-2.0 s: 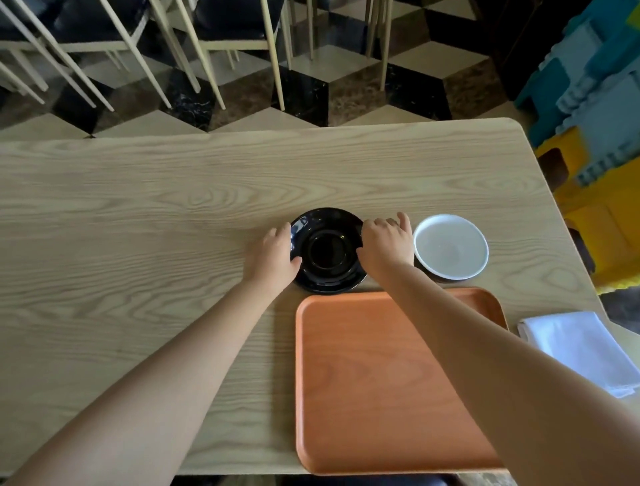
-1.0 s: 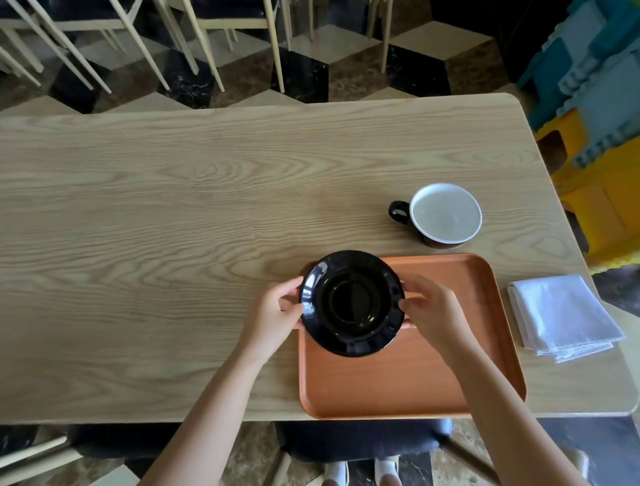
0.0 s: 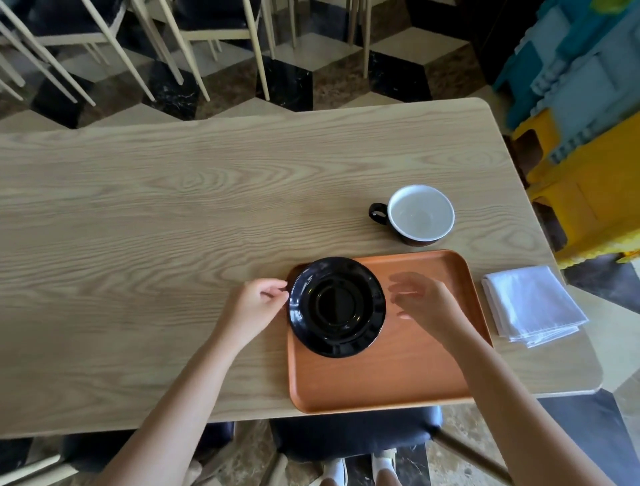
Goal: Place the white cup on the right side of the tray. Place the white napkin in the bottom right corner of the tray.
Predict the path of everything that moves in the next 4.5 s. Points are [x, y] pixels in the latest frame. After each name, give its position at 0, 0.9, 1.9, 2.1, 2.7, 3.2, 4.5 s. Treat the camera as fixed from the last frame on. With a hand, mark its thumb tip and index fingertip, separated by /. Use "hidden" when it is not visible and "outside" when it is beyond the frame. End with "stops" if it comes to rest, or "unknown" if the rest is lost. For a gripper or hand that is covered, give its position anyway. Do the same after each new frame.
black cup with white interior: [420, 214] [417, 216] [436, 267] stops
folded white napkin: [533, 305] [533, 305] [533, 305] [533, 305] [533, 305] [528, 302] [455, 355]
left hand: [286, 293]/[288, 282] [391, 239]/[391, 214] [409, 300]/[406, 273] [410, 300]/[405, 274] [489, 314]/[486, 286] [524, 359]/[526, 317] [431, 382]/[426, 343]
right hand: [393, 296]/[387, 282] [429, 246]/[439, 215] [462, 306]/[458, 267] [463, 307]/[460, 268] [538, 295]/[547, 270] [555, 318]/[550, 295] [487, 372]/[474, 340]

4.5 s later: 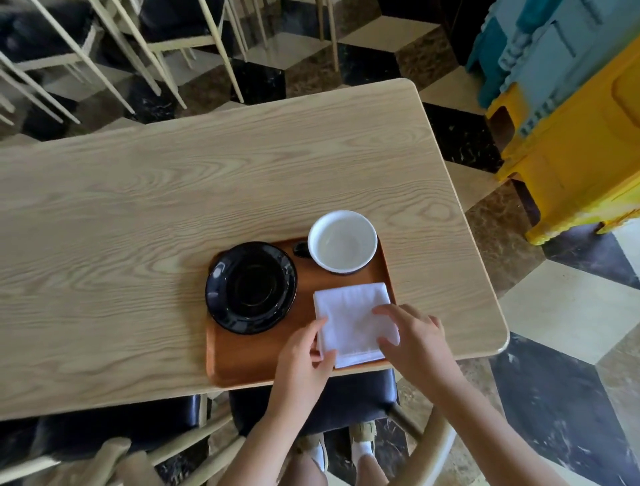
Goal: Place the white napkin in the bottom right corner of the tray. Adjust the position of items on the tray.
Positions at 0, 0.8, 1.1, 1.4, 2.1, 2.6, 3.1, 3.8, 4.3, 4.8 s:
black saucer: [251, 287] [251, 287] [251, 287] [247, 288] [239, 311] [233, 310] stops
black cup with white interior: [342, 241] [342, 241] [342, 241] [342, 241] [342, 241] [342, 241] [339, 243] [329, 255] stops
left hand: [333, 351]/[328, 315] [336, 369]/[335, 328] [267, 348]/[260, 307] [232, 358]/[228, 323] [225, 387]/[225, 348] [226, 366]/[228, 334] [312, 252]/[302, 235] [300, 260]/[296, 243] [278, 258]/[271, 238] [353, 357]/[345, 317]
right hand: [384, 337]/[373, 308] [363, 350]/[364, 320] [303, 340]/[300, 306] [280, 340]/[274, 311] [280, 365]/[273, 337] [278, 350]/[275, 326] [363, 249]/[368, 225] [363, 253]/[351, 230] [368, 257]/[364, 241] [371, 339]/[369, 305]

